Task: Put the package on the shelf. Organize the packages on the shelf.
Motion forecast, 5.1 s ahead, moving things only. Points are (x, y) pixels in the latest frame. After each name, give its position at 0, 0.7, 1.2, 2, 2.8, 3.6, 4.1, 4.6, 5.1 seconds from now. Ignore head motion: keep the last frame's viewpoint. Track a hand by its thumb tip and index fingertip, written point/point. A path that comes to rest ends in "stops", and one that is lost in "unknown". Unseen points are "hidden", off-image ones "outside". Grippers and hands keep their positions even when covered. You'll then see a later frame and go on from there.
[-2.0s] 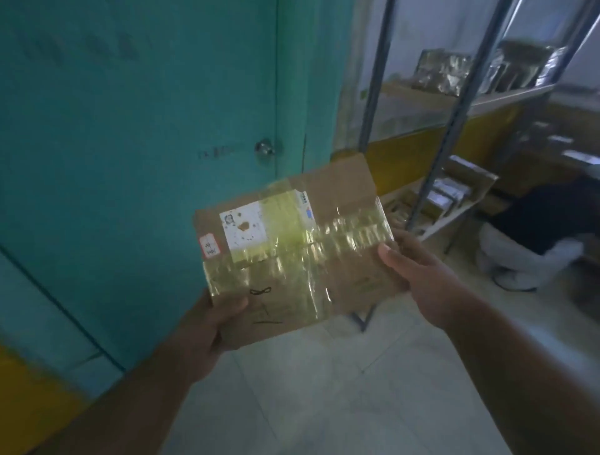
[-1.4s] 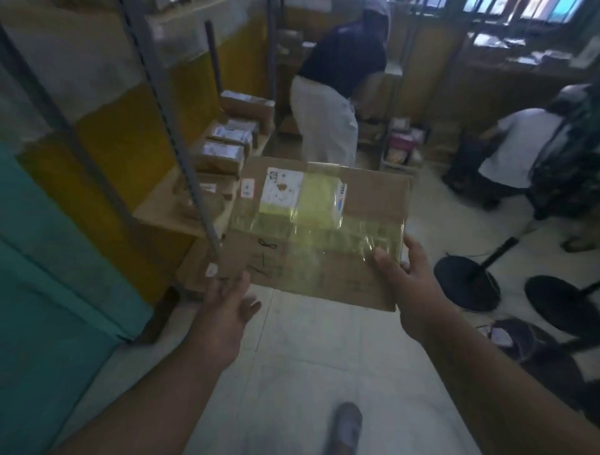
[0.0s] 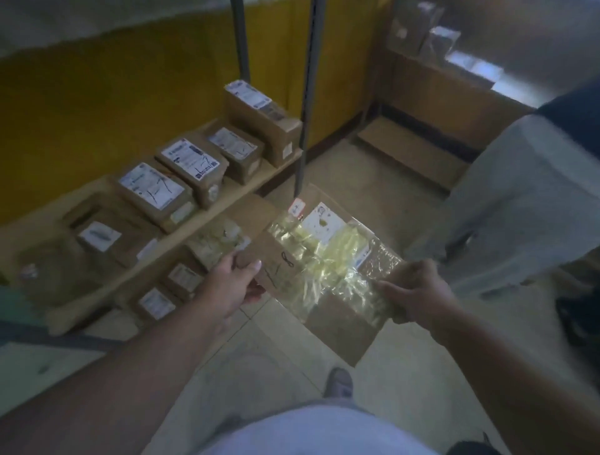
cardboard box with yellow tape: (323, 272) (318, 219) (294, 233) (265, 216) (256, 219) (277, 209) (277, 209) hidden hidden
left hand: (258, 263)/(253, 255) (274, 227)/(268, 224) (259, 242)/(250, 241) (237, 209)/(229, 202) (256, 233)/(255, 227) (279, 256)/(274, 249) (305, 202)/(295, 193) (163, 118)/(129, 70) unknown
right hand: (369, 285)/(396, 283) (351, 225)/(361, 216) (320, 235)/(324, 231) (295, 222)/(294, 217) (271, 229)/(271, 220) (299, 230)/(295, 222) (325, 149)/(311, 133) outside unknown

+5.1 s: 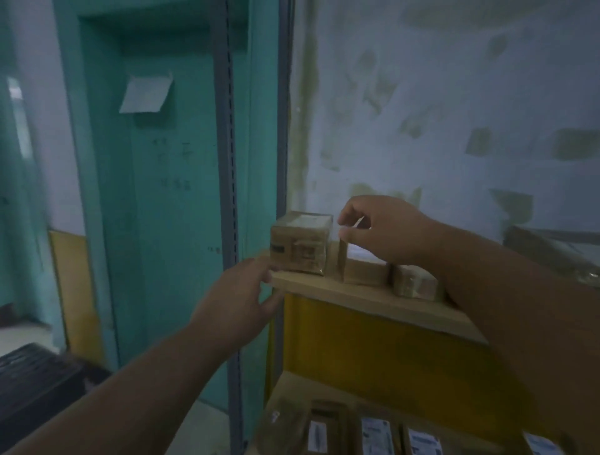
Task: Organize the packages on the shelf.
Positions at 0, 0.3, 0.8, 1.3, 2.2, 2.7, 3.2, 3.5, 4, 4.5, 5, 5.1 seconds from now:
taped cube-shaped brown box: (301, 243) (301, 243) (292, 244) (287, 244) (288, 260) stops
small brown box with white 1-6 label: (366, 265) (366, 265) (366, 265) (366, 265) (366, 265) (358, 256) (347, 259) (343, 258) stops
small taped 1-6 parcel: (417, 281) (417, 281) (417, 281) (417, 281) (417, 281) (417, 281) (417, 281) (417, 281) (417, 281) (403, 268) (398, 272) (398, 272)
left hand: (282, 290)/(283, 268) (266, 264)/(265, 242) (259, 234)/(261, 217) (254, 229)/(253, 224) (317, 206)/(321, 197) (348, 234)/(354, 227) (338, 238)/(345, 233) (335, 239)/(340, 235) (349, 222)/(356, 218) (399, 249)/(402, 245) (386, 263)/(397, 248) (385, 262)/(397, 247)
right hand: (337, 230)/(338, 228) (316, 208)/(319, 202) (302, 219)/(316, 220) (303, 216)/(307, 219) (360, 231)/(371, 220) (359, 250)/(367, 247) (345, 255)/(355, 249) (343, 255)/(351, 249) (406, 247)/(410, 246) (421, 270)/(422, 270) (406, 267)/(410, 261) (408, 269)/(414, 264)

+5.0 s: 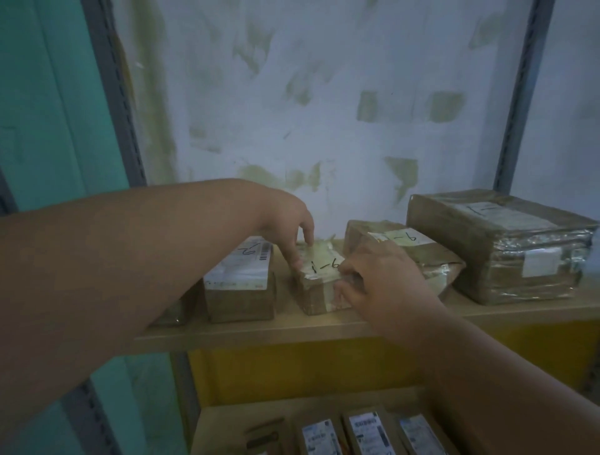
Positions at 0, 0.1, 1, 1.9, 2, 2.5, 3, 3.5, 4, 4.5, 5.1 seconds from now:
crumpled taped 1-6 parcel: (408, 251) (408, 251) (408, 251) (390, 265) (388, 264) (392, 267) (409, 267) stops
large plastic-wrapped brown box: (502, 246) (502, 246) (502, 246) (502, 246) (502, 246) (502, 246) (488, 248) (478, 252) (480, 250) (454, 244) (454, 244)
left hand: (304, 270)/(312, 243) (302, 269)/(312, 242) (296, 267)/(311, 245) (371, 251)/(366, 233) (370, 252)/(364, 233) (372, 251)/(368, 235) (440, 222)/(443, 194) (444, 230)/(448, 198) (443, 231)/(447, 197) (455, 235)/(457, 202) outside
right hand: (331, 274)/(333, 262) (335, 276)/(339, 265) (324, 282)/(330, 272) (416, 278)/(411, 255) (415, 278)/(412, 255) (419, 274)/(414, 250) (554, 238)/(555, 212) (567, 242)/(557, 217) (574, 236)/(560, 216) (543, 196)/(537, 169) (187, 439)/(200, 361)

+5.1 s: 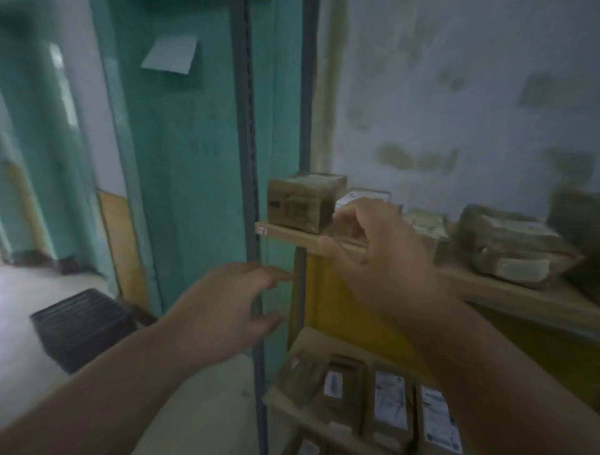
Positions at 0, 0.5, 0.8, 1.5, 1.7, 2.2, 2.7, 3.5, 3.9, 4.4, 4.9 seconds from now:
flat brown box with barcode and wrench print: (339, 394) (339, 394) (339, 394) (339, 394) (339, 394) (339, 394) (339, 394) (333, 392) (329, 390) stops
left hand: (287, 316)/(295, 273) (242, 400)/(249, 364) (275, 396)/(276, 372) (289, 391)/(279, 363) (290, 396)/(281, 372) (288, 402)/(276, 377) (279, 404)/(274, 376) (331, 425)/(322, 409) (323, 421)/(310, 404) (316, 422)/(308, 400) (360, 428)/(350, 418)
right hand: (319, 236)/(329, 215) (284, 338)/(291, 321) (310, 350)/(313, 338) (309, 369)/(308, 353) (305, 376)/(304, 359) (298, 375)/(295, 358) (297, 373)/(297, 355) (339, 381)/(342, 363) (336, 380)/(340, 362) (334, 373)/(340, 358) (379, 380)/(381, 369)

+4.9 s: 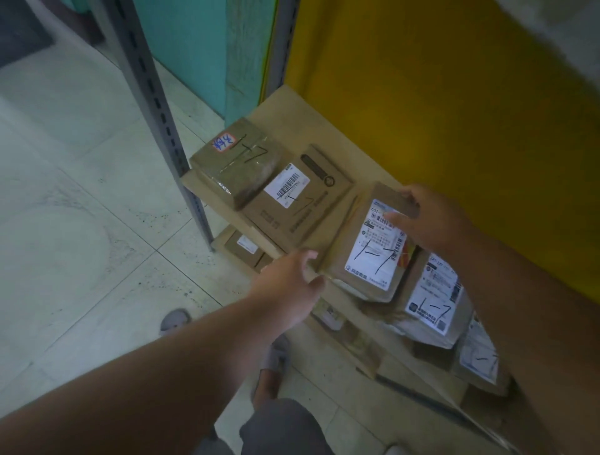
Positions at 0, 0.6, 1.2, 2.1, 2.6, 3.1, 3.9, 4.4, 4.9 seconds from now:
brown 1-7 box with orange and yellow marking: (373, 244) (362, 248) (355, 257) stops
brown 1-7 box with black-printed label: (433, 298) (433, 298) (433, 298) (437, 296) (432, 303) (433, 312) stops
tall narrow brown box with blue characters: hidden hidden (572, 393) (572, 393) (572, 393) (572, 393) (572, 393) (572, 393) (578, 404)
left hand: (323, 271)/(315, 248) (325, 259)/(313, 250) (345, 271)/(337, 246) (418, 286)/(447, 256) (416, 292)/(448, 263) (476, 302)/(496, 289) (483, 325)/(501, 311) (489, 322)/(513, 308) outside
right hand: (384, 213)/(392, 196) (367, 217)/(388, 204) (410, 263)/(437, 247) (419, 349)/(447, 332) (409, 348)/(441, 342) (465, 391)/(490, 386) (465, 384)/(479, 381) (474, 389)/(489, 384) outside

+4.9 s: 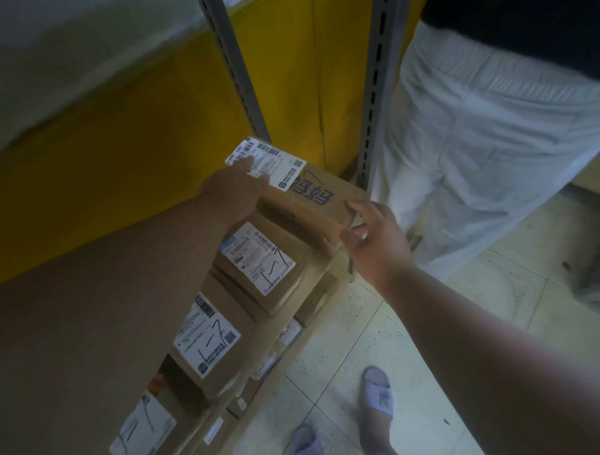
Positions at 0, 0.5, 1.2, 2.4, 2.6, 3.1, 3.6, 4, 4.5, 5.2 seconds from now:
left hand: (267, 174)/(253, 154) (263, 172)/(253, 151) (311, 289)/(300, 258) outside outside outside outside/(209, 451) outside/(208, 454) (243, 427)/(235, 417) (242, 420)/(232, 411)
right hand: (341, 222)/(350, 197) (328, 224)/(339, 200) (375, 272)/(382, 232) outside outside (211, 450)/(200, 441) (198, 425)/(181, 408) (196, 429)/(181, 413) (228, 384)/(219, 369) (225, 384)/(215, 369)

